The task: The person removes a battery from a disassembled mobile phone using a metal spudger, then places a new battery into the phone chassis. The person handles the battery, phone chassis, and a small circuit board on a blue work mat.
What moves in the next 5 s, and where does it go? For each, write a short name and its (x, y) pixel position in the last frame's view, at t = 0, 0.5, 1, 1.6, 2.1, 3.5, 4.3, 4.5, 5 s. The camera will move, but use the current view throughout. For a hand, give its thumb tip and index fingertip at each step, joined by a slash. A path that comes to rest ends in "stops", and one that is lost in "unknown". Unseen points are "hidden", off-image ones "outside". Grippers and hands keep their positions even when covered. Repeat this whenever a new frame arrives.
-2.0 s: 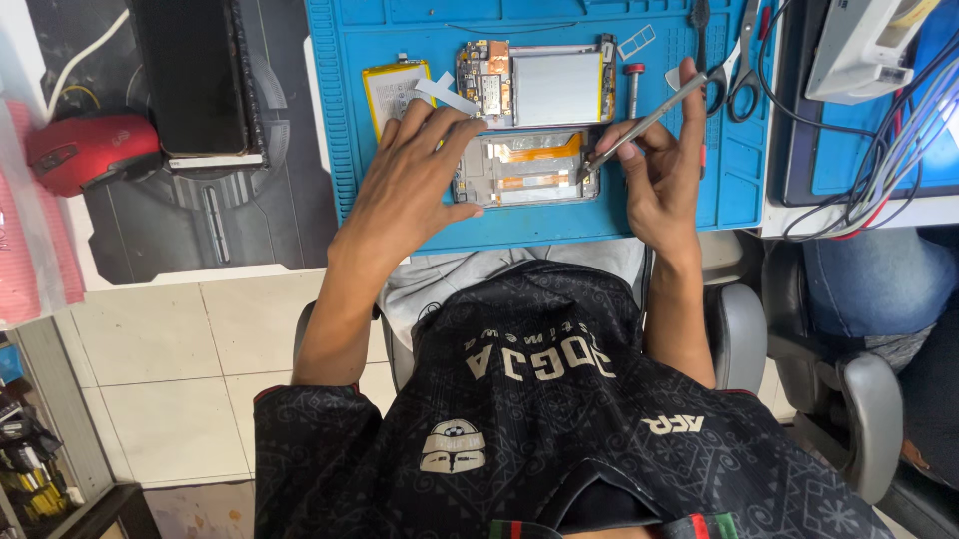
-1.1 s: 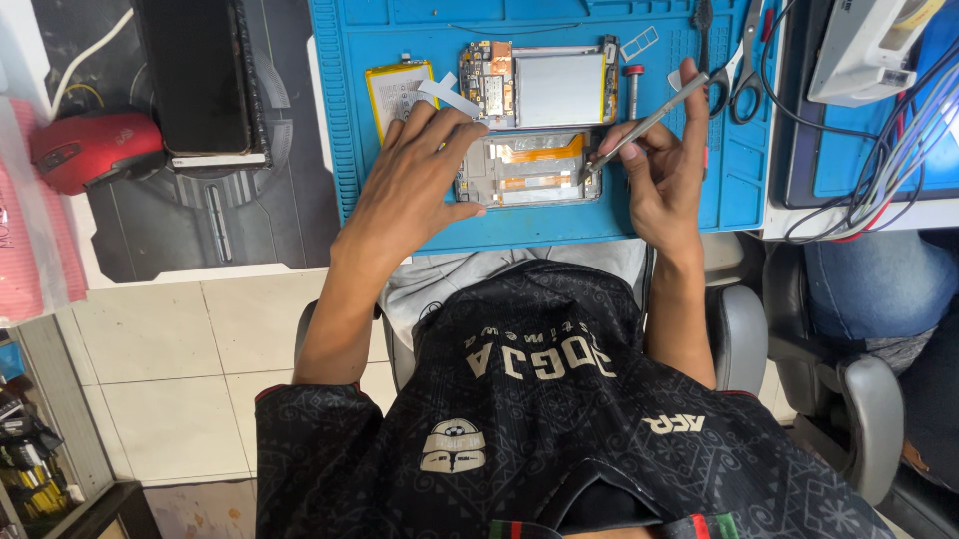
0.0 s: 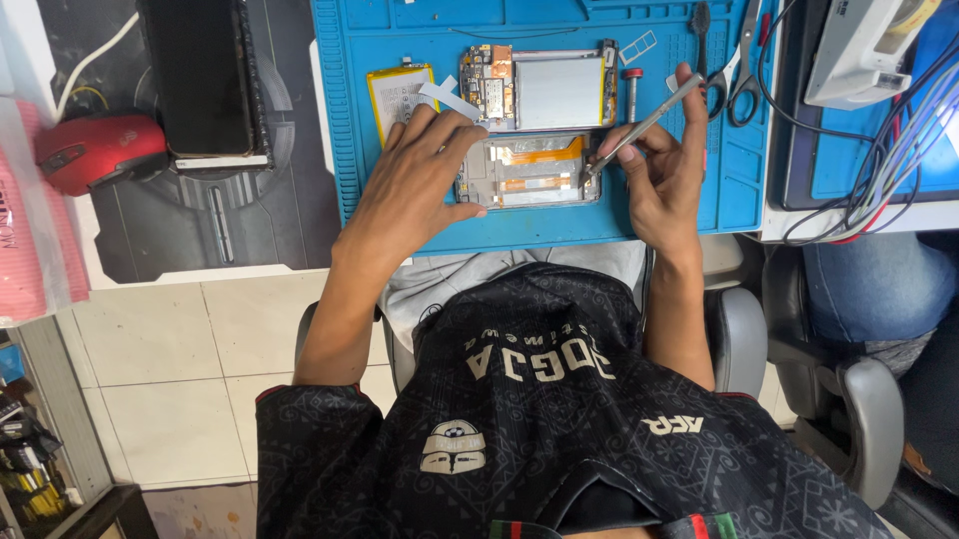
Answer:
left hand: (479, 220)/(481, 134) (479, 219)/(481, 135) (479, 220)/(482, 134) (478, 220)/(483, 136) (478, 221)/(482, 135) (566, 218)/(559, 194) (558, 198)/(564, 182) (552, 197)/(549, 193) (516, 175)/(502, 167)
right hand: (618, 143)/(685, 81) (617, 145)/(684, 79) (616, 145)/(667, 93) (622, 144)/(674, 93) (620, 145)/(671, 93) (617, 146)/(663, 103) (620, 143)/(666, 98) stops

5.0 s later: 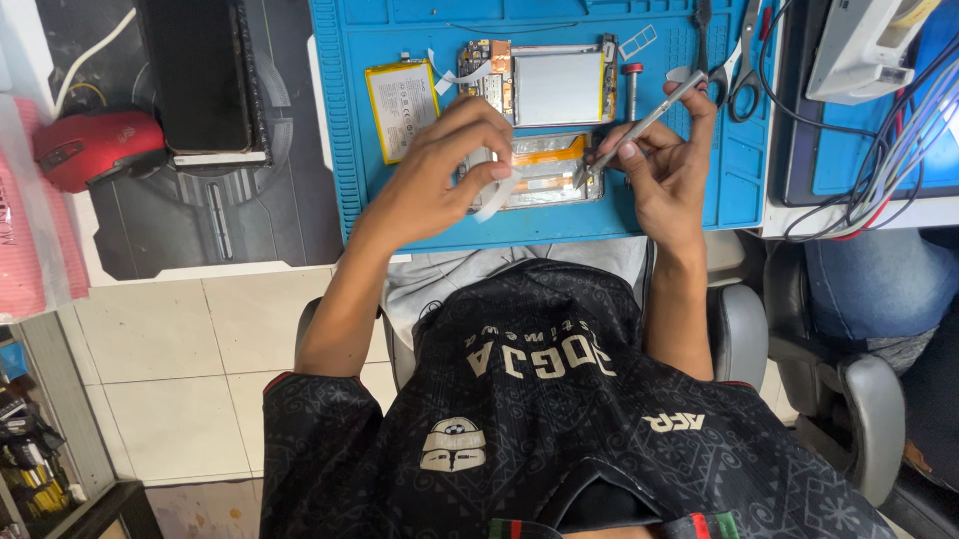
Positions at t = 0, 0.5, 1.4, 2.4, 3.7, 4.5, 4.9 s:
metal spudger: (647, 121) (655, 119) (730, 93) (666, 105) hidden (646, 124) (646, 124)
phone chassis with orange flex cable: (529, 168) (529, 168) (529, 168) (546, 190) (534, 201) stops
white battery with green sticker: (557, 88) (557, 88) (557, 88) (557, 88) (569, 96) (664, 82) (580, 157)
phone back housing with circuit board: (536, 82) (536, 82) (536, 82) (536, 82) (546, 87) (551, 96) (551, 96)
long white tape backing strip: (499, 195) (425, 133) (448, 66) (447, 82) stops
curled white tape backing strip: (474, 73) (474, 73) (474, 73) (474, 73) (434, 36) (460, 39) (460, 39)
left hand: (514, 173)/(500, 164) (421, 96)/(409, 98) (417, 92)/(417, 64) (486, 221)/(497, 127) (467, 78)/(465, 67) (493, 192)/(500, 161) (507, 246)/(513, 221)
right hand: (621, 140)/(668, 95) (628, 141)/(676, 88) (705, 121)/(741, 91) (655, 142)/(675, 117) (572, 137)/(572, 34) (719, 76)/(672, 68) (604, 150)/(589, 125)

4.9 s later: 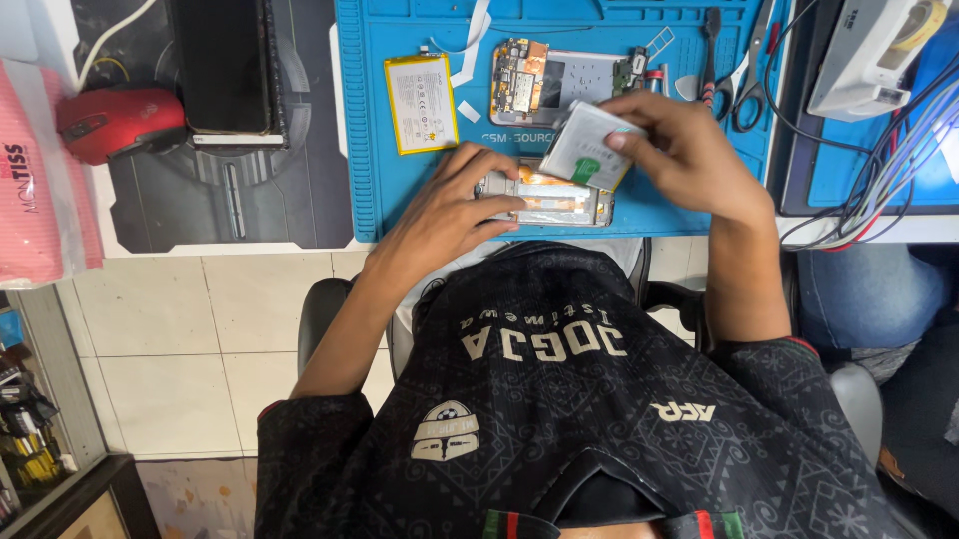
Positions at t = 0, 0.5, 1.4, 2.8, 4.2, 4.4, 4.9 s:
white battery with green sticker: (592, 147) (567, 188) (562, 191) (699, 64) (706, 26) stops
yellow-edged battery: (421, 103) (421, 103) (421, 103) (408, 123) (658, 73) (653, 75) (645, 82)
left hand: (513, 235)/(520, 210) (515, 235)/(515, 217) (521, 233)/(520, 223) (407, 113)/(396, 89) (576, 187)/(575, 167) (574, 188)/(573, 173) (571, 201)/(579, 172)
right hand: (614, 143)/(600, 118) (581, 177)/(565, 154) (574, 185)/(562, 167) (725, 81)/(743, 52) (705, 71)/(702, 60) (700, 72)/(695, 64) (694, 78)/(690, 70)

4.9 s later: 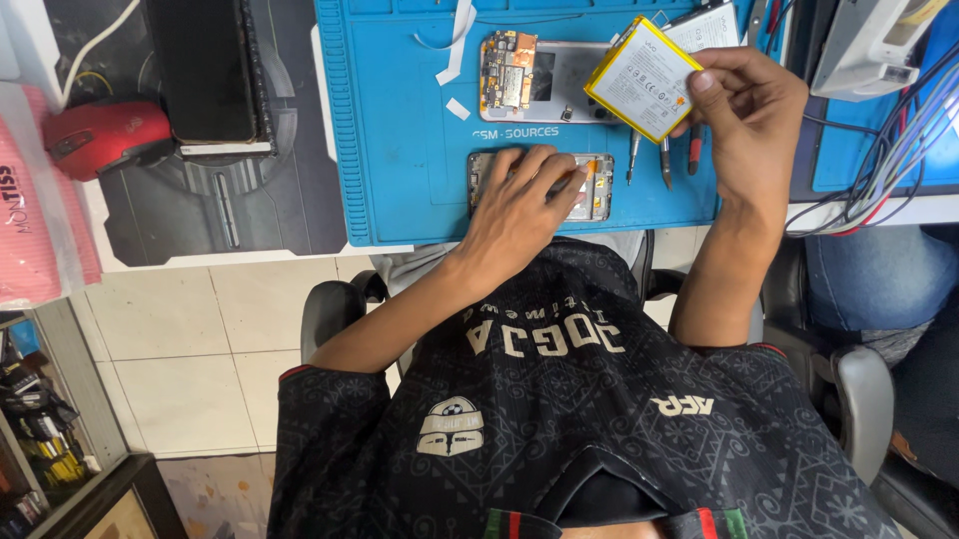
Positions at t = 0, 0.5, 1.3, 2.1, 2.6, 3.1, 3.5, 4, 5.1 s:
left hand: (570, 201)/(578, 171) (581, 206)/(586, 170) (523, 170)/(518, 161) (519, 184)/(512, 165) (519, 182)/(510, 166) (511, 182)/(504, 165) (513, 185)/(506, 169) (514, 183)/(509, 168) (505, 186)/(512, 177)
right hand: (697, 70)/(693, 60) (690, 72)/(686, 58) (595, 170)/(626, 97) (599, 167)/(631, 98) (600, 158)/(641, 91) stops

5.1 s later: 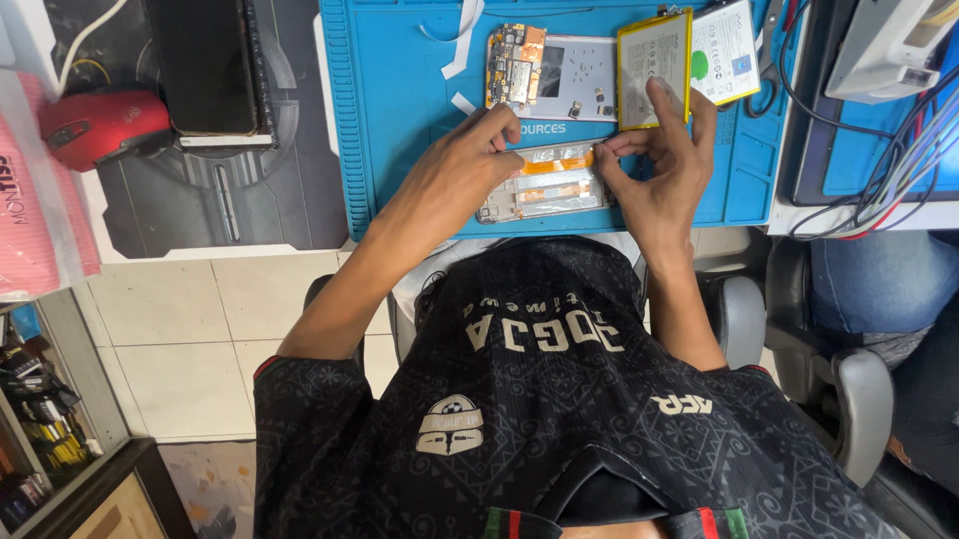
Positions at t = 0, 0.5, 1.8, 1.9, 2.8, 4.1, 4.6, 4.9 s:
yellow-edged battery: (655, 70) (653, 72) (649, 70) (650, 70) (651, 70) (667, 68) (673, 68) (677, 66)
left hand: (507, 180)/(513, 171) (507, 187)/(545, 171) (539, 189)/(553, 155) (544, 192)/(546, 162) (532, 192)/(547, 169) (539, 195)/(536, 177) (529, 188)/(523, 175) (521, 187)/(515, 175)
right hand: (602, 149)/(650, 82) (602, 150)/(648, 83) (601, 152)/(647, 82) (600, 152)/(649, 82) (600, 152)/(649, 87) (593, 153)/(665, 87) (595, 152)/(671, 87) (604, 144)/(673, 85)

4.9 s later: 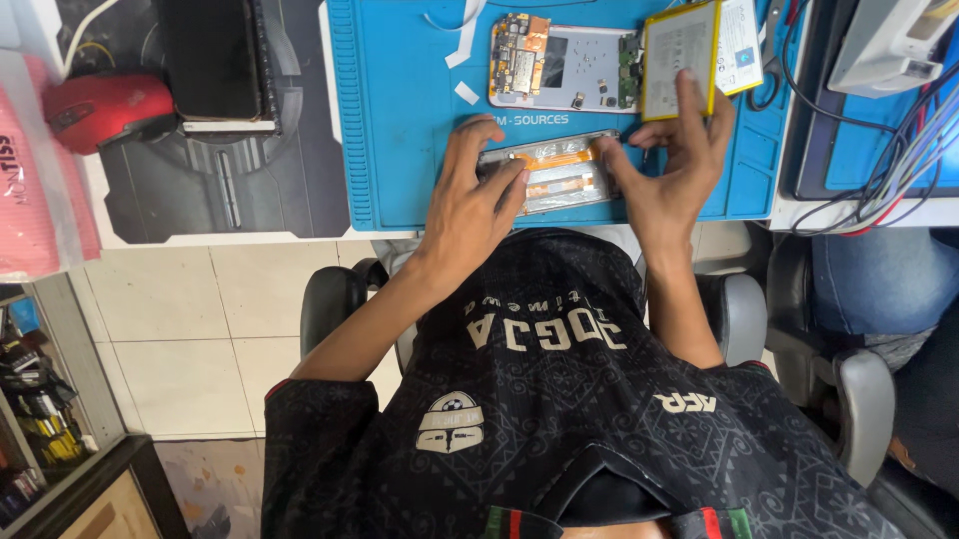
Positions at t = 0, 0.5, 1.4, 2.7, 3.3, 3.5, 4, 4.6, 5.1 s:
yellow-edged battery: (680, 60) (597, 121) (571, 175) (568, 175) stops
left hand: (524, 181)/(517, 169) (505, 160)/(509, 146) (518, 170)/(514, 165) (532, 207)/(534, 155) (528, 194)/(541, 151) (527, 190)/(541, 150) (524, 189)/(543, 151) (525, 187)/(540, 151) (518, 203)/(540, 133)
right hand: (606, 139)/(677, 78) (632, 127)/(641, 83) (604, 165)/(597, 132) (597, 169)/(592, 134) (592, 166)/(589, 132) stops

